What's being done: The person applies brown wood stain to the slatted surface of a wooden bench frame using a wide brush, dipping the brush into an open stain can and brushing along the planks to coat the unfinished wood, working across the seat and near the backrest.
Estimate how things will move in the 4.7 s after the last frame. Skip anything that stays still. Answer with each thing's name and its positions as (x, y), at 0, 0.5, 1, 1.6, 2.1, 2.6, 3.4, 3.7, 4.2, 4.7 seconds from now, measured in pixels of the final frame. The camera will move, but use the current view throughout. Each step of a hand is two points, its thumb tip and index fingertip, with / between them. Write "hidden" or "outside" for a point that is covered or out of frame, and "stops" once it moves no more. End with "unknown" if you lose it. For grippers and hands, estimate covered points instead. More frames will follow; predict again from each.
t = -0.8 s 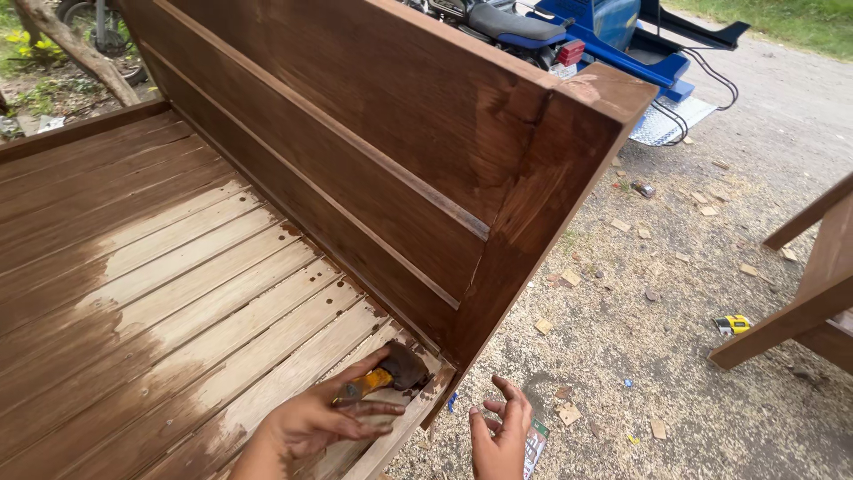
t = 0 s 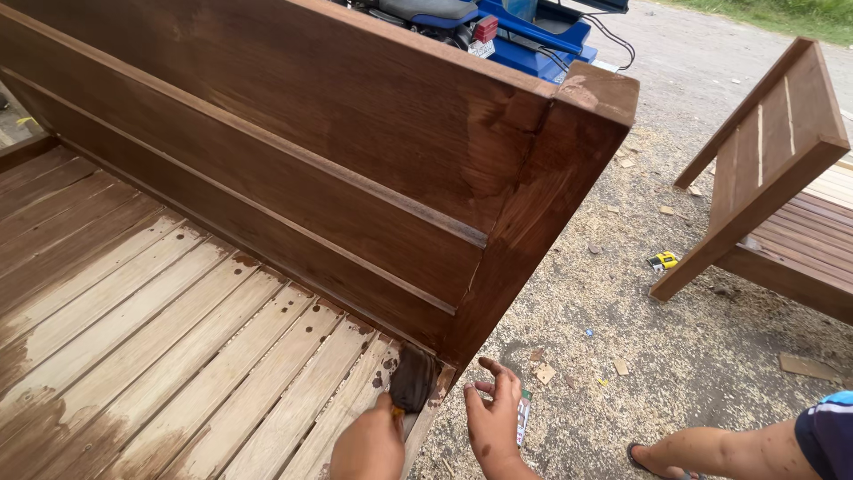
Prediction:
wide paintbrush with yellow handle: (407, 391) (411, 380) (402, 387) (391, 379) (414, 377) (418, 372) (417, 379) (414, 384) (421, 373) (425, 370)
left hand: (394, 416)/(389, 417) (400, 399)/(391, 402) (365, 412)/(376, 386) (362, 409)/(381, 375) (403, 404)/(418, 379) (407, 403)/(418, 374) (399, 412)/(418, 390) (407, 424)/(415, 423) (421, 415)/(424, 416) (410, 403)/(428, 388)
right hand: (468, 387)/(481, 362) (482, 386)/(495, 364) (482, 387)/(495, 364) (480, 382)/(494, 359) (476, 379)/(489, 357) (479, 379)/(493, 357) (477, 387)/(475, 377) (479, 384)/(478, 375) (486, 385)/(486, 378) (483, 374)/(484, 369)

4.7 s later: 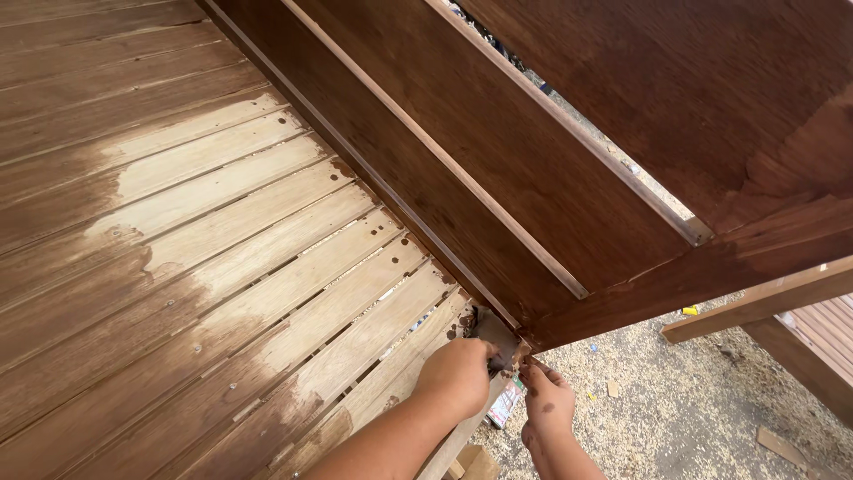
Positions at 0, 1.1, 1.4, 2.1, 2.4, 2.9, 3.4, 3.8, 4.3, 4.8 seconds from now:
wide paintbrush with yellow handle: (492, 341) (508, 342) (504, 343) (495, 344) (493, 338) (437, 281) (446, 298) (317, 168) (423, 273) (337, 172)
left hand: (471, 368)/(489, 359) (485, 360)/(486, 348) (502, 351)/(497, 340) (477, 343)/(475, 333) (471, 357)/(474, 338) (430, 308)/(432, 299) (429, 311)/(438, 293) (314, 187)/(319, 176) (392, 278)/(401, 280) (353, 199)/(352, 206)
right hand: (529, 361)/(528, 356) (521, 356)/(516, 351) (522, 354)/(512, 350) (521, 352)/(506, 349) (514, 349)/(505, 348) (515, 346)/(522, 332) (475, 332)/(497, 305) (451, 312)/(445, 294) (442, 313)/(450, 291) (430, 337)/(459, 299)

